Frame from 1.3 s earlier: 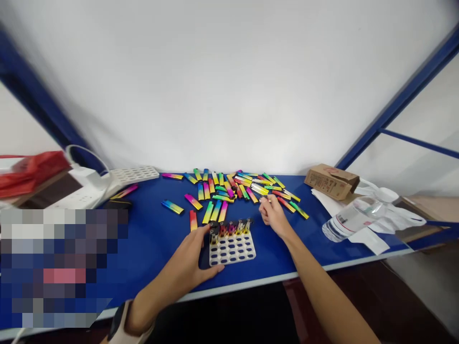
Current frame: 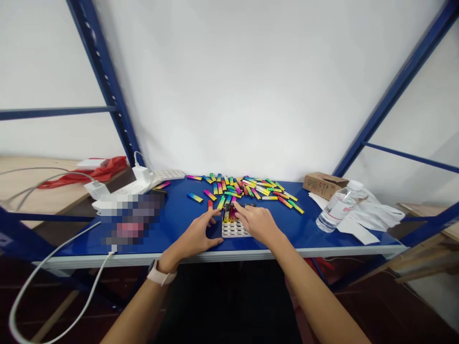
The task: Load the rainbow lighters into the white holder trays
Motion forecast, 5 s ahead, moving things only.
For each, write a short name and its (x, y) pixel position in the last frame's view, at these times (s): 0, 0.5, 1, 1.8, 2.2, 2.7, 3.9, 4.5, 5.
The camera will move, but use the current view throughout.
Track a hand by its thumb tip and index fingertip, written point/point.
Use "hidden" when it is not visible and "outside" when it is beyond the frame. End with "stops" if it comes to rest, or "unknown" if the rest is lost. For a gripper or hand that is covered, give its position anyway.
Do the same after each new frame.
red rainbow lighter: (210, 205) (208, 212) (206, 222) (268, 220) (267, 222) hidden hidden hidden hidden
silver-gold rainbow lighter: hidden hidden hidden hidden hidden hidden hidden (263, 202) (263, 215)
left hand: (221, 236)/(220, 209) (212, 221)/(212, 219) (207, 226)/(207, 227) (228, 229)/(224, 226) (228, 229)/(226, 229) stops
right hand: (238, 213)/(234, 202) (247, 228)/(243, 219) (224, 230)/(219, 237) (275, 210)/(261, 222) (270, 212)/(264, 226) unknown

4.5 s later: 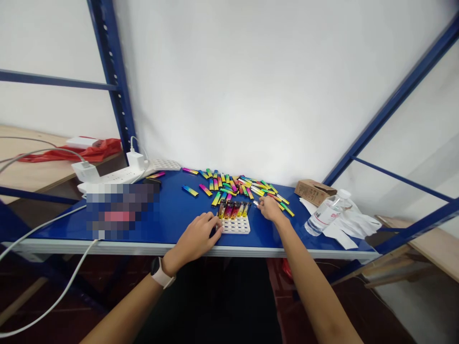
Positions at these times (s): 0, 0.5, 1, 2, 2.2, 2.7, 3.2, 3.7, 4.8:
silver-gold rainbow lighter: (257, 204) (258, 216) (269, 219) (258, 212) (255, 210) (245, 210) hidden hidden hidden
green rainbow lighter: (288, 209) (288, 209) (288, 209) (288, 209) (288, 209) (288, 209) (288, 209) (287, 208) (267, 215)
right hand: (259, 206)/(259, 207) (261, 207)/(259, 212) (272, 207)/(266, 223) unknown

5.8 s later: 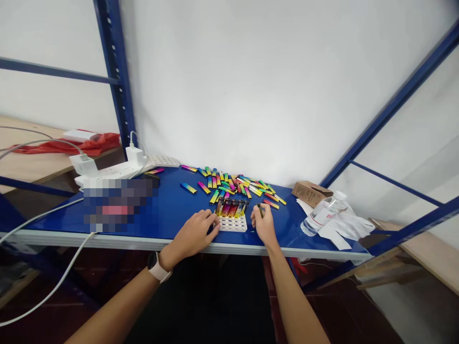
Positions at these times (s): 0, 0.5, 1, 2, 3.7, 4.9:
green rainbow lighter: (260, 212) (254, 208) (246, 210) hidden hidden hidden
right hand: (254, 206)/(255, 207) (249, 208)/(250, 204) (247, 208)/(249, 204) (266, 211)/(266, 210) unknown

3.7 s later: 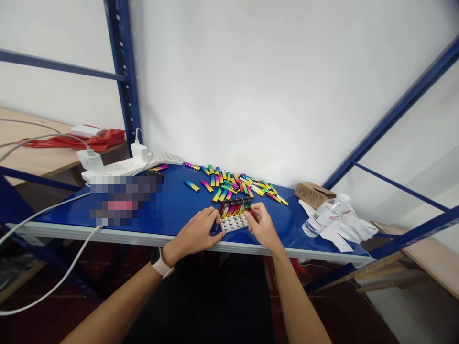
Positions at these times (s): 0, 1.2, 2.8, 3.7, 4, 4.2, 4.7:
magenta rainbow lighter: hidden hidden (267, 214) (265, 219) (258, 214) (253, 210) (236, 211)

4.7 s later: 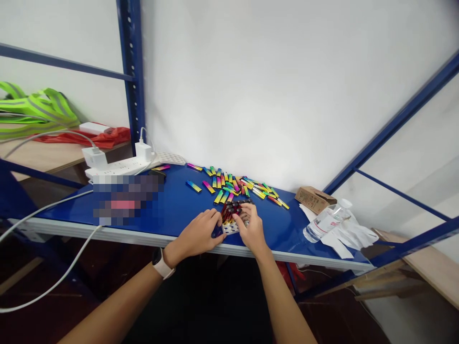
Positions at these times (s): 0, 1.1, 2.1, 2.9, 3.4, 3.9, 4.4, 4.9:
silver-gold rainbow lighter: hidden (259, 203) (266, 221) (266, 222) (257, 212) (243, 212) hidden hidden
right hand: (235, 215)/(239, 206) (258, 207)/(256, 204) (270, 212)/(264, 227) (269, 213)/(262, 224) (252, 211)/(253, 208) (244, 213)/(243, 210) (259, 207)/(256, 206) (257, 197)/(255, 194)

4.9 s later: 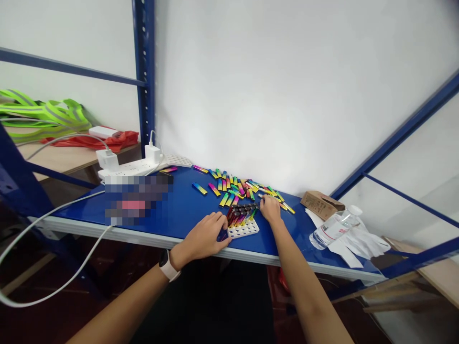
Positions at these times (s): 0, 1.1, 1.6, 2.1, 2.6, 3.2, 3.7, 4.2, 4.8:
dark-topped rainbow lighter: (263, 197) (271, 223) (270, 225) (269, 217) (259, 215) (255, 216) hidden hidden hidden
red rainbow lighter: (282, 205) (282, 205) (282, 205) (282, 205) (282, 205) (282, 205) (282, 205) (272, 207) (280, 221)
right hand: (263, 201)/(261, 197) (275, 213)/(267, 225) (272, 215)/(266, 226) (263, 213)/(265, 217) (254, 212)/(253, 211) (253, 213)/(255, 216) (270, 213)/(269, 210) (269, 209)/(269, 208) (273, 214)/(273, 220)

